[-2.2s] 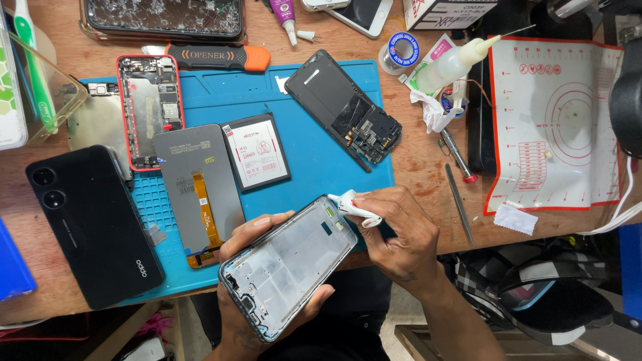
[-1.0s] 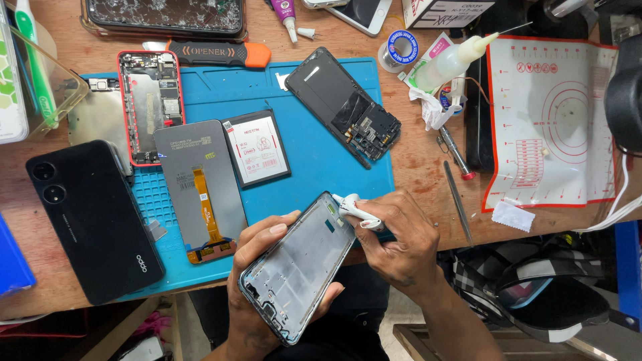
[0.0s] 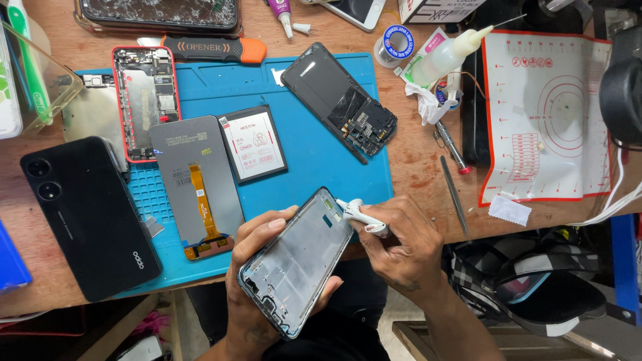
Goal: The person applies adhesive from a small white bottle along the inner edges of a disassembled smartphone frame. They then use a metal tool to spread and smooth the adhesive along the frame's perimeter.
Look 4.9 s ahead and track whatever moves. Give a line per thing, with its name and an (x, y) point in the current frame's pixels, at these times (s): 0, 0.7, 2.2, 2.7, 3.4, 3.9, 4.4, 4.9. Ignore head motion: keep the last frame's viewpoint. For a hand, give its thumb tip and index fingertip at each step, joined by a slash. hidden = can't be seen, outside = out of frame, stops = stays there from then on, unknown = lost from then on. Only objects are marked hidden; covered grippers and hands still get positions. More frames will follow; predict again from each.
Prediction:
silver smartphone frame: (296, 263) (296, 263) (302, 261) (311, 267) (330, 277) (334, 277) (309, 254) (293, 243)
white adhesive tube: (364, 218) (372, 227) (384, 237) (386, 240) (391, 244) (392, 245) (451, 228) (404, 271)
left hand: (341, 286)/(279, 224) (343, 285)/(277, 226) (348, 285)/(287, 225) (351, 291)/(303, 239) (354, 301)/(338, 264) (353, 303)/(341, 273) (342, 282)/(298, 235) (332, 274)/(276, 215)
right hand: (354, 225)/(362, 207) (360, 234)/(371, 220) (373, 243)/(384, 229) (377, 247)/(386, 234) (380, 251)/(386, 235) (381, 250)/(387, 237) (462, 239)/(451, 216) (420, 277)/(403, 265)

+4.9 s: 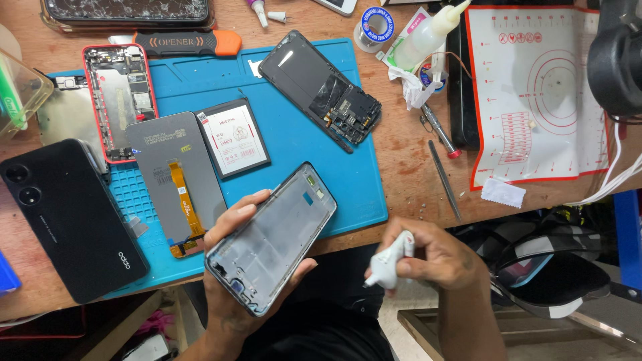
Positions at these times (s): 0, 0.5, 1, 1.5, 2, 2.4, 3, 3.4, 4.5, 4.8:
silver smartphone frame: (272, 239) (274, 229) (282, 230) (277, 264) (282, 266) (288, 267) stops
white adhesive tube: (390, 262) (407, 262) (440, 220) (414, 218) (340, 220) (304, 227) (282, 227) (281, 227) (284, 223) (286, 222)
left hand: (314, 268)/(252, 211) (310, 269)/(224, 171) (275, 295)/(256, 175) (219, 270)/(271, 182) (216, 266)/(282, 198) (236, 261)/(298, 227) (247, 265)/(292, 232) stops
right hand: (405, 267)/(390, 256) (434, 265)/(407, 255) (450, 237)/(433, 212) (401, 237)/(416, 213) (324, 232)/(338, 204) (291, 241)/(297, 212) (278, 242)/(278, 213) (276, 242)/(274, 214) (278, 239)/(281, 212) (281, 239)/(285, 212)

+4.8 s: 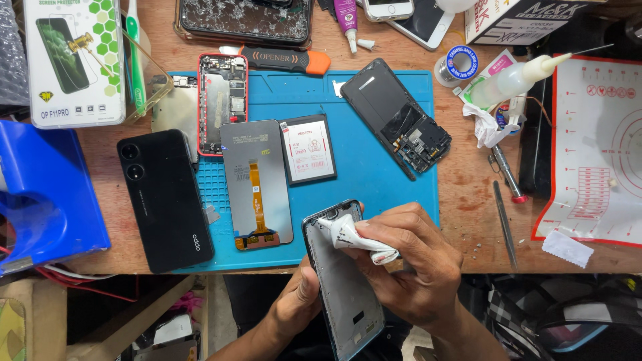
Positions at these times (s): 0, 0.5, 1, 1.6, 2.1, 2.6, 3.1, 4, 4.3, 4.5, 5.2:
silver smartphone frame: (342, 281) (341, 281) (345, 281) (330, 280) (338, 279) (336, 279) (337, 279) (351, 200) (344, 204) (346, 211) (336, 211)
white adhesive tube: (358, 238) (363, 235) (413, 225) (424, 177) (362, 231) (390, 221) (396, 220) (452, 190) (441, 206) stops
left hand: (307, 269)/(348, 245) (306, 274)/(349, 239) (304, 273)/(359, 236) (275, 267)/(343, 211) (297, 269)/(347, 251) (284, 258)/(356, 239) (289, 265)/(356, 239) (323, 219)/(343, 149) (307, 211)/(347, 156) (306, 217)/(349, 158) (286, 209)/(342, 157)
right hand: (348, 252)/(361, 228) (350, 247)/(365, 224) (415, 236)/(403, 214) (415, 190)/(422, 170) (356, 247)/(366, 221) (372, 231)/(392, 211) (378, 230)/(396, 210) (453, 197)/(474, 173) (445, 210)/(452, 187) (441, 208)/(449, 190) (431, 233)/(461, 182)

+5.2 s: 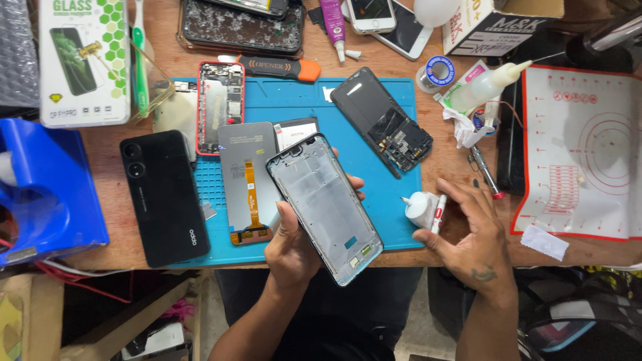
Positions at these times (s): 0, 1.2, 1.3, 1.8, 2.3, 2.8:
silver smartphone frame: (324, 209) (356, 220) (354, 224) (360, 205) stops
white adhesive tube: (424, 210) (479, 212) (478, 213) (474, 213) (467, 209) (467, 210)
left hand: (276, 202)/(329, 158) (363, 224)/(373, 227) (367, 234)/(365, 218) (365, 249)/(330, 197) (352, 283)/(332, 224) (352, 10)/(357, 7)
right hand: (415, 231)/(441, 182) (469, 235)/(485, 196) (468, 236)/(484, 197) (466, 236)/(481, 197) (459, 232)/(475, 191) (458, 234)/(473, 196)

